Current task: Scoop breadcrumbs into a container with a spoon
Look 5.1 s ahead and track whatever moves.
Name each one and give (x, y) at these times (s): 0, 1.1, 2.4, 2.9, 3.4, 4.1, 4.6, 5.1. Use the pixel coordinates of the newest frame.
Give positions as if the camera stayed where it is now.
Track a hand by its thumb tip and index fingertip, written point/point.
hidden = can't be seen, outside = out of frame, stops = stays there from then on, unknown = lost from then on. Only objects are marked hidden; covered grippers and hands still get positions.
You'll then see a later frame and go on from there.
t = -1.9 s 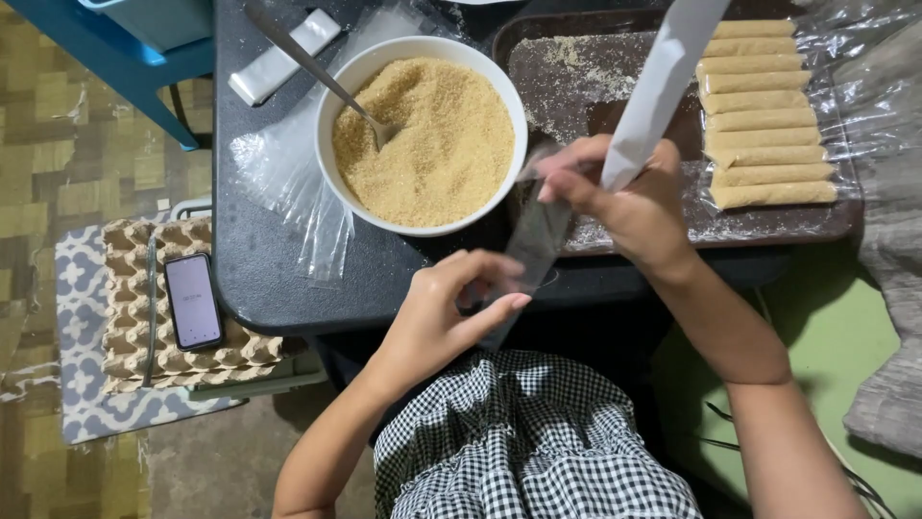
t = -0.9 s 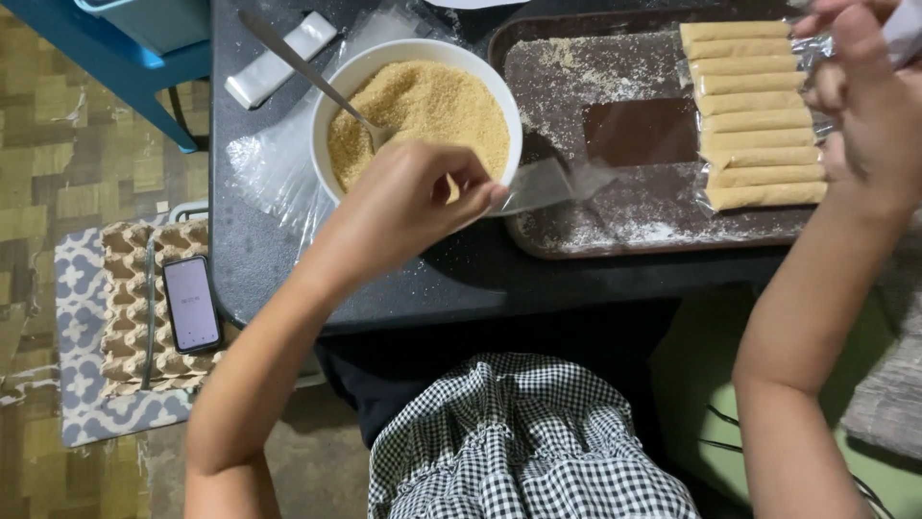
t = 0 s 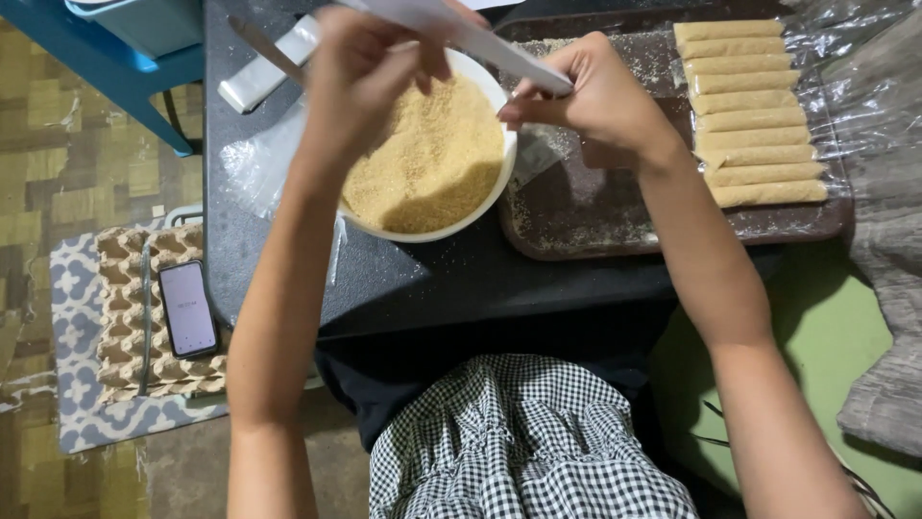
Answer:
metal spoon: (285, 63) (285, 63) (285, 63) (285, 63) (285, 63) (285, 63) (310, 97) (321, 83)
white paper funnel: (454, 32) (363, 29) (374, 43) (408, 67) (412, 71) (426, 42) (464, 27) (424, 59)
narrow clear plastic bag: (540, 151) (547, 102) (579, 111) (663, 153) (672, 173) (590, 168) (606, 147) (601, 155)
left hand: (433, 46)/(466, 38) (335, 16)/(349, 15) (380, 46)/(371, 14) (419, 58)/(427, 52) (425, 70)/(422, 56) (432, 104)/(424, 120) outside (239, 5)/outside
right hand: (502, 122)/(504, 109) (518, 99)/(522, 90) (506, 100)/(515, 78) (504, 125)/(502, 86) (496, 112)/(495, 83) (517, 83)/(509, 72) (523, 70)/(508, 52) (516, 87)/(502, 71)

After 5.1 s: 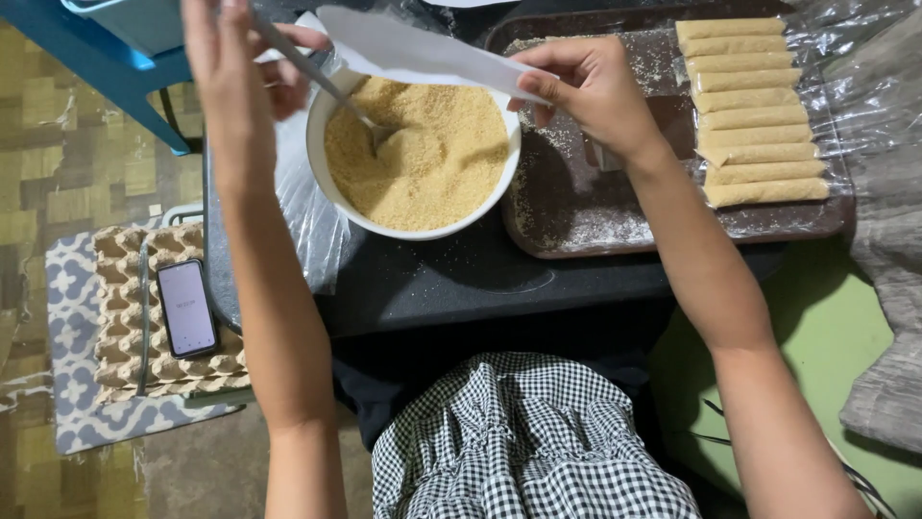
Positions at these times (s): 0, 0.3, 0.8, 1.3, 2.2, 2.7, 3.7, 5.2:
metal spoon: (320, 79) (349, 80) (320, 73) (325, 52) (320, 45) (311, 33) (328, 63) (324, 45)
white paper funnel: (425, 55) (432, 50) (458, 36) (442, 98) (440, 89) (470, 72) (524, 36) (442, 81)
narrow clear plastic bag: (602, 153) (604, 154) (607, 167) (612, 173) (609, 184) (602, 178) (593, 171) (614, 200)
left hand: outside (310, 18)/(342, 24) (207, 6)/outside (179, 22)/outside (183, 48)/(238, 23) (165, 37)/(206, 16) (199, 24)/(247, 21) (183, 56)/(232, 35)
right hand: (518, 84)/(503, 68) (512, 78)/(501, 64) (515, 78)/(499, 73) (507, 105)/(500, 125) (508, 112)/(484, 122) (513, 97)/(495, 109) (559, 50)/(522, 64) (520, 95)/(492, 106)

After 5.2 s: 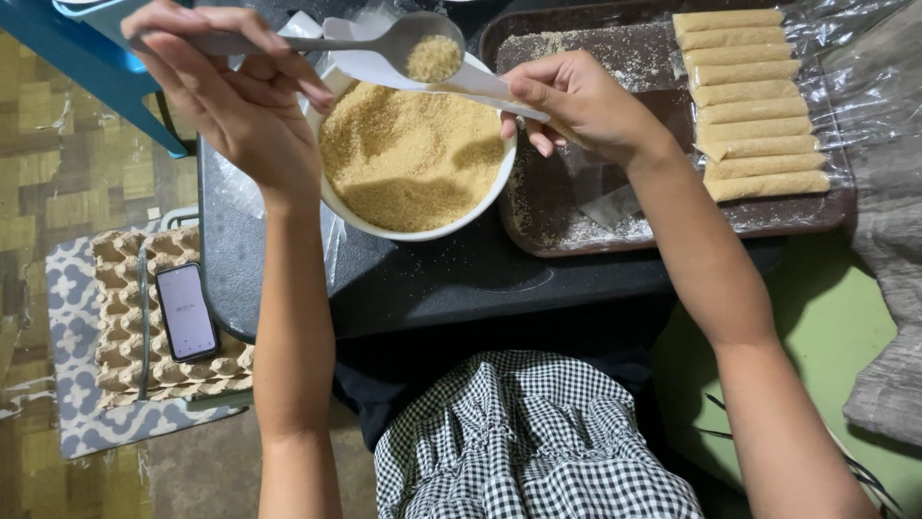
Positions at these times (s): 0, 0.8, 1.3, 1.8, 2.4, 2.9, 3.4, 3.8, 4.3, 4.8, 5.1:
metal spoon: (305, 43) (273, 25) (276, 28) (302, 47) (347, 90) (332, 80) (303, 50) (294, 51) (259, 35) (243, 37) (251, 42)
white paper funnel: (432, 78) (469, 35) (518, 23) (538, 23) (439, 31) (423, 64) (428, 89) (429, 81) (428, 71) (475, 23) (497, 20)
narrow clear plastic bag: (608, 195) (589, 145) (585, 150) (578, 149) (585, 157) (586, 159) (585, 162) (586, 162) (588, 162) (578, 151) (574, 148)
left hand: (164, 57)/(214, 35) (98, 72)/(140, 43) (112, 55)/(147, 30) (190, 36)/(237, 25) (280, 28)/(317, 46) (208, 14)/(253, 15) (169, 41)/(215, 32) (145, 59)/(202, 45) (87, 85)/(139, 52) (87, 63)/(119, 43) (88, 61)/(125, 44)
right hand: (511, 91)/(484, 102) (530, 57)/(499, 80) (559, 50)/(518, 49) (554, 43)/(515, 36) (520, 65)/(499, 84) (506, 87)/(491, 101) (501, 102)/(496, 129) (505, 99)/(499, 125) (510, 91)/(499, 114) (531, 56)/(516, 80) (543, 54)/(515, 69)

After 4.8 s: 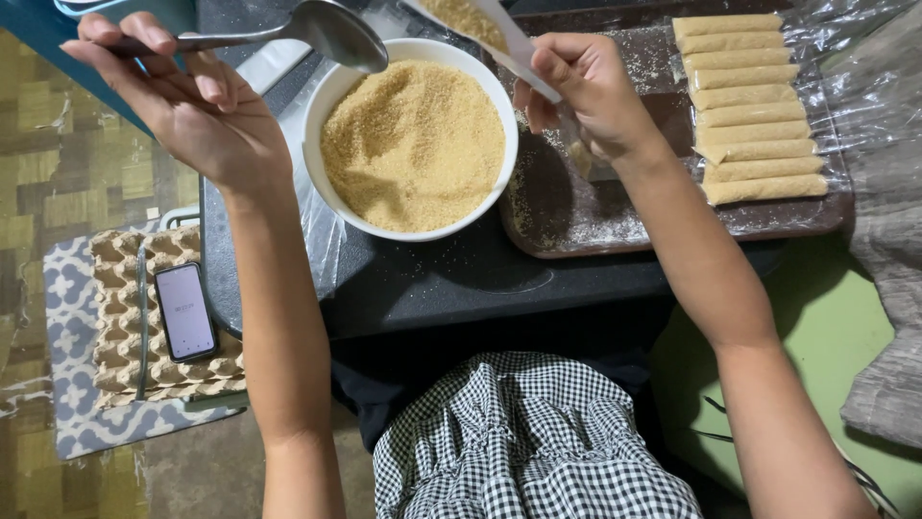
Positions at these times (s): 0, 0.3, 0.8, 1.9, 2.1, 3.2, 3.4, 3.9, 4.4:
metal spoon: (248, 37) (256, 43) (262, 45) (349, 92) (352, 97) (313, 72) (307, 54) (303, 52) (266, 44)
white paper funnel: (478, 26) (499, 23) (511, 26) (475, 25) (460, 29) (428, 83) (430, 97) (431, 92) (427, 86)
left hand: (92, 62)/(125, 43) (94, 61)/(131, 43) (100, 60)/(142, 45) (274, 25)/(316, 47) (287, 26)/(320, 49) (180, 22)/(229, 23) (175, 34)/(215, 18) (168, 48)/(216, 39) (125, 59)/(171, 45)
right hand: (534, 59)/(518, 83) (546, 57)/(517, 72) (555, 57)/(520, 67) (539, 58)/(518, 84) (532, 61)/(508, 85) (499, 109)/(488, 119) (500, 112)/(491, 129) (504, 107)/(493, 129) (504, 106)/(496, 128)

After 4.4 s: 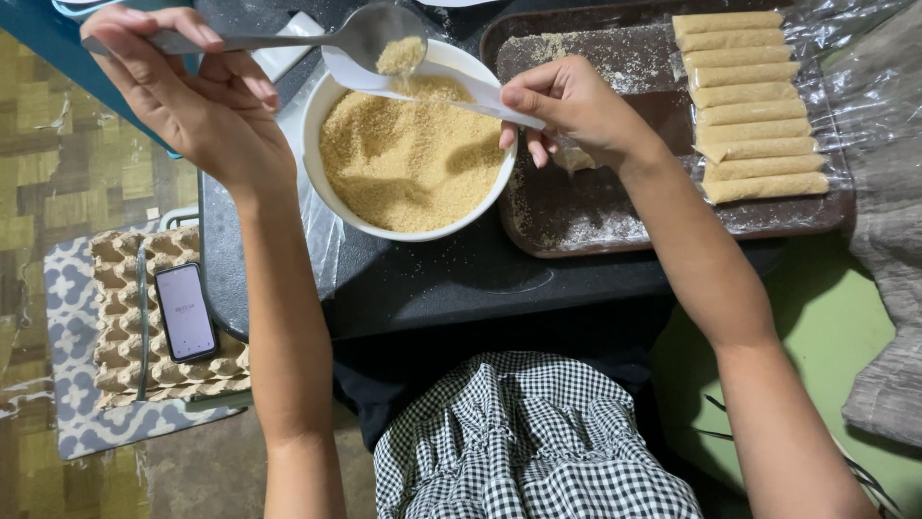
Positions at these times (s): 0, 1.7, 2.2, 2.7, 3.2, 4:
metal spoon: (262, 42) (297, 66) (294, 66) (294, 67) (335, 91) (368, 113)
white paper funnel: (425, 84) (557, 23) (666, 2) (558, 10) (459, 18) (414, 77)
narrow clear plastic bag: (576, 157) (561, 125) (617, 96) (634, 116) (595, 148) (568, 170)
left hand: (121, 57)/(167, 43) (141, 40)/(196, 29) (141, 39)/(198, 29) (158, 37)/(209, 34) (253, 32)/(298, 46) (320, 48)/(335, 72)
right hand: (503, 103)/(495, 125) (553, 29)/(534, 29) outside outside (536, 33)/(518, 57) (489, 102)/(478, 117)

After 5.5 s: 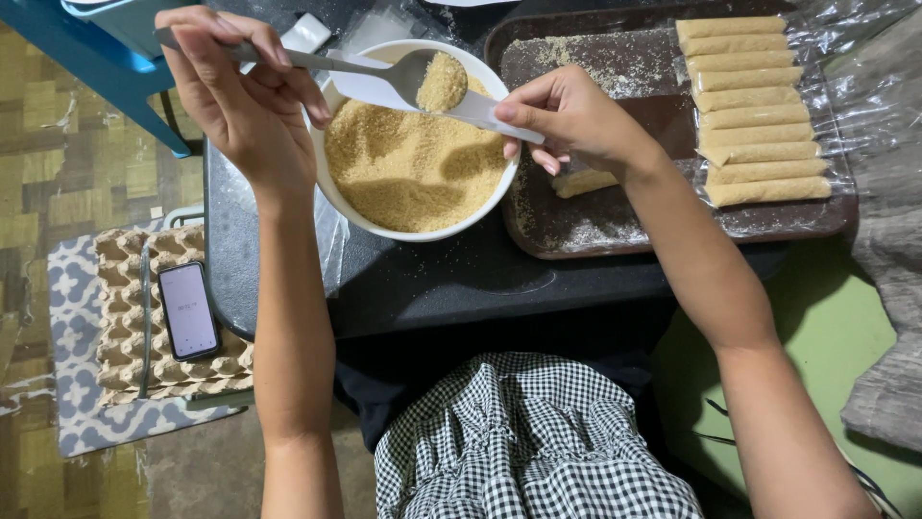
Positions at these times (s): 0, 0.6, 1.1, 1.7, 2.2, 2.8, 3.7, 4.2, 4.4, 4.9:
metal spoon: (317, 62) (299, 63) (264, 40) (271, 57) (290, 59) (345, 78) (320, 85) (306, 62) (307, 62) (292, 58)
white paper funnel: (429, 98) (431, 90) (433, 72) (476, 28) (495, 25) (528, 24) (423, 74) (427, 99) (427, 97) (429, 81)
narrow clear plastic bag: (579, 177) (577, 177) (576, 175) (570, 166) (568, 161) (564, 159) (566, 175) stops
left hand: (188, 44)/(231, 47) (150, 69)/(206, 58) (92, 85)/(145, 57) (116, 57)/(157, 39) (152, 41)/(199, 24) (277, 54)/(311, 56) (178, 35)/(233, 31) (167, 58)/(213, 48) (168, 63)/(215, 51) (143, 57)/(193, 43)
right hand: (496, 119)/(494, 141) (499, 112)/(500, 141) (506, 99)/(495, 118) (524, 73)/(497, 79) (525, 69)/(495, 67) (544, 51)/(520, 53) (499, 108)/(487, 121) (493, 119)/(485, 136) (494, 118)/(484, 134) (499, 108)/(493, 134)

